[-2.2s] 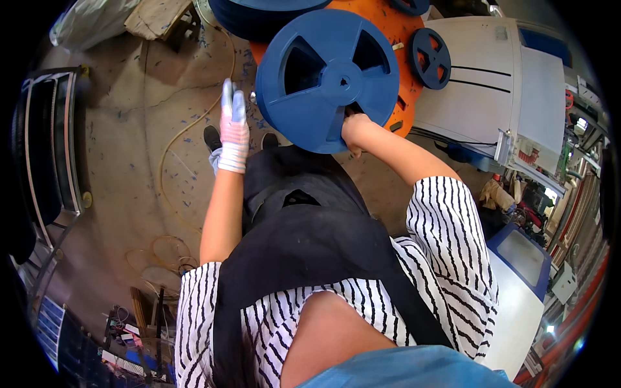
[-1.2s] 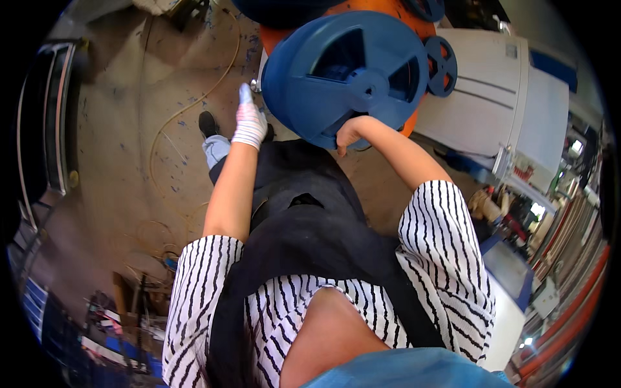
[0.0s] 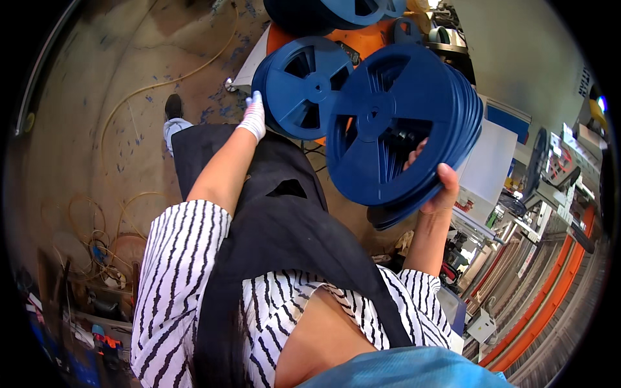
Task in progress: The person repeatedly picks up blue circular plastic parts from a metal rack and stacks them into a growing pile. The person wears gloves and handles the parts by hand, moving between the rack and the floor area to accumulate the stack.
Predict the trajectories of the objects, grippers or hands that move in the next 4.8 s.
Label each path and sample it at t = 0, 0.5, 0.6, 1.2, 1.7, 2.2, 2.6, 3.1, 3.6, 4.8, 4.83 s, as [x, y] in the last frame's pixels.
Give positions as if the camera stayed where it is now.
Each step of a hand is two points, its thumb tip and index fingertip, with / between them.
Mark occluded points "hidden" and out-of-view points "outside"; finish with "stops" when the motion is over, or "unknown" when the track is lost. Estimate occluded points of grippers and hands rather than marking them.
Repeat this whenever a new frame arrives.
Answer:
thick stack of blue plastic reels: [398, 128] [238, 24] [192, 17] hidden hidden hidden hidden hidden hidden hidden hidden
left hand: [252, 89]/[253, 96] [90, 107]/[88, 96] [61, 123]/[58, 110] unknown
right hand: [440, 164]/[422, 140] [409, 57]/[368, 46] [363, 17]/[315, 14] unknown

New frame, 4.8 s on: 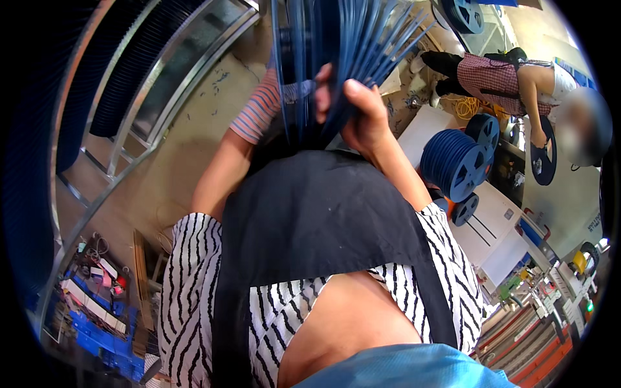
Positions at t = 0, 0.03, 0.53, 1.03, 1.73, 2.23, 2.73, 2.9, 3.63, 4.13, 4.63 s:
thick stack of blue plastic reels: [367, 58] [360, 57] [374, 72] [375, 69] [345, 102] [342, 101] [337, 103] [338, 103] [331, 104] stops
small bunch of blue plastic reels: [296, 63] [291, 60] [233, 42] [195, 51] outside outside outside outside outside outside outside
left hand: [306, 73]/[303, 55] [309, 75]/[307, 57] [224, 61]/[264, 43] [199, 58]/[217, 48] outside outside outside outside outside outside outside
right hand: [365, 82]/[330, 74] [342, 84]/[310, 74] [421, 81]/[401, 69] [407, 75]/[393, 69] [365, 110]/[354, 107] [362, 114]/[351, 110] [360, 114]/[350, 109] [362, 115]/[352, 110] [353, 113]/[344, 110] [352, 111]/[343, 107] [347, 113]/[339, 110]

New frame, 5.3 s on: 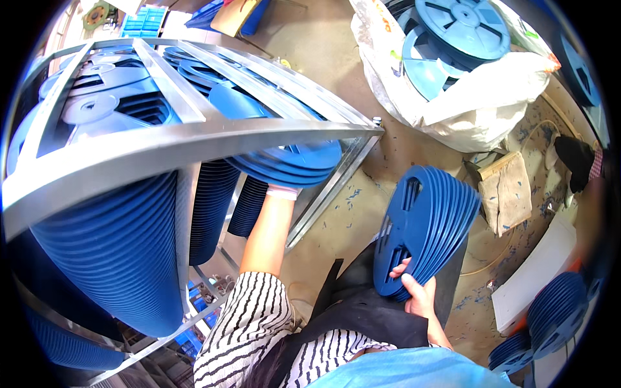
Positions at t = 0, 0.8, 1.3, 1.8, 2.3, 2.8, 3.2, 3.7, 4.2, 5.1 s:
thick stack of blue plastic reels: [422, 228] [430, 199] [433, 205] [432, 209] [434, 216] [417, 261] [395, 286] [404, 277] [383, 281] [377, 327]
small bunch of blue plastic reels: [275, 138] [263, 132] [261, 124] [260, 110] [265, 110] hidden hidden hidden hidden hidden
left hand: [277, 131]/[290, 118] [283, 134]/[296, 122] [270, 117]/[285, 108] [268, 127]/[278, 123] [265, 136]/[279, 125] [304, 234]/[316, 226] [299, 270]/[307, 266] [329, 264]/[334, 255] [293, 282]/[281, 261] [344, 311]/[340, 268]
right hand: [405, 276]/[408, 261] [421, 251]/[420, 240] [429, 252]/[426, 242] [430, 250]/[427, 239] [432, 256]/[429, 246] [429, 284]/[421, 280] [395, 307]/[391, 301] [413, 300]/[403, 296] [461, 327]/[435, 327] [394, 348]/[373, 327]

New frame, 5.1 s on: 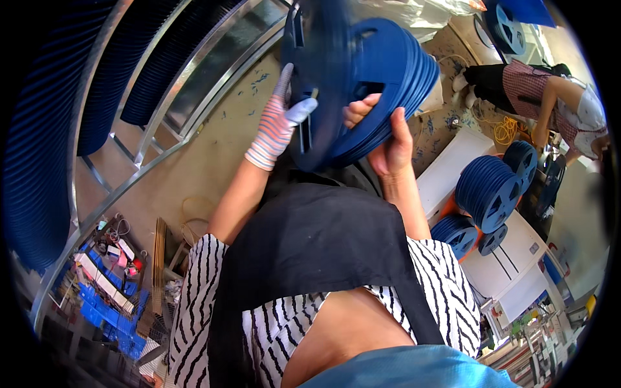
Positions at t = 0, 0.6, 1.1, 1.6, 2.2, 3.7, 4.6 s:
thick stack of blue plastic reels: [378, 89] [376, 103] [384, 82] [365, 90] [387, 125] [402, 81] [391, 107]
small bunch of blue plastic reels: [318, 78] [234, 86] [182, 111] [289, 99] [258, 78] [223, 74] [276, 67]
left hand: [316, 101]/[297, 66] [212, 108]/[263, 85] [170, 139]/[207, 101] [288, 103]/[278, 79] [246, 103]/[292, 83] [242, 89]/[259, 81] [271, 92]/[310, 80]
right hand: [408, 109]/[368, 100] [452, 128]/[429, 131] [475, 142]/[450, 141] [445, 123]/[410, 128] [433, 112]/[412, 109] [479, 146]/[457, 142] [422, 108]/[404, 107]

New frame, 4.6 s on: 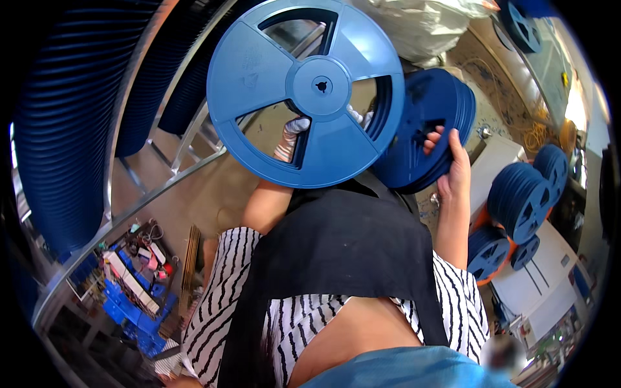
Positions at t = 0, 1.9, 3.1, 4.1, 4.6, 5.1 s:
thick stack of blue plastic reels: [425, 129] [421, 110] [412, 90] [439, 117] [456, 116] [432, 82]
small bunch of blue plastic reels: [310, 90] outside hidden hidden hidden hidden
small bunch of blue plastic reels: hidden hidden hidden [318, 87] [304, 78] [244, 98]
left hand: [307, 117]/[345, 101] outside [263, 105]/[275, 101] [301, 109]/[350, 103] [291, 99]/[335, 85] [231, 122]/[266, 90]
right hand: [455, 130]/[438, 128] [435, 111]/[425, 116] [495, 139]/[480, 131] [470, 121]/[451, 117] [503, 146]/[482, 129] [497, 147]/[482, 124]

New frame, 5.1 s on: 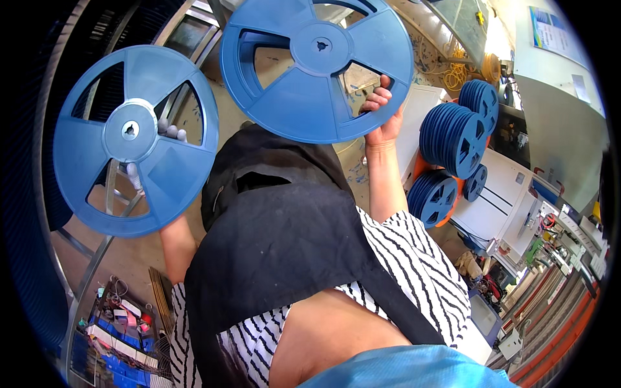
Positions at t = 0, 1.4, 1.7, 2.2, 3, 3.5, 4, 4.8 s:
thick stack of blue plastic reels: [319, 50] [355, 80] [339, 57] [316, 47] hidden hidden hidden hidden
small bunch of blue plastic reels: [133, 136] [190, 92] [165, 117] [142, 144] [200, 73] [182, 79] [142, 41] [135, 8]
left hand: [127, 165]/[152, 119] [181, 123]/[228, 91] [151, 157]/[186, 114] [142, 175]/[170, 128] [195, 109]/[225, 81] [175, 98]/[213, 70] [163, 38]/[153, 33] [149, 13]/outside
right hand: [408, 94]/[384, 76] [415, 89]/[390, 84] [414, 97]/[394, 87] [388, 87]/[375, 77] [186, 189]/[170, 155] [351, 80]/[342, 72] [325, 86]/[316, 84] [316, 84]/[309, 85]

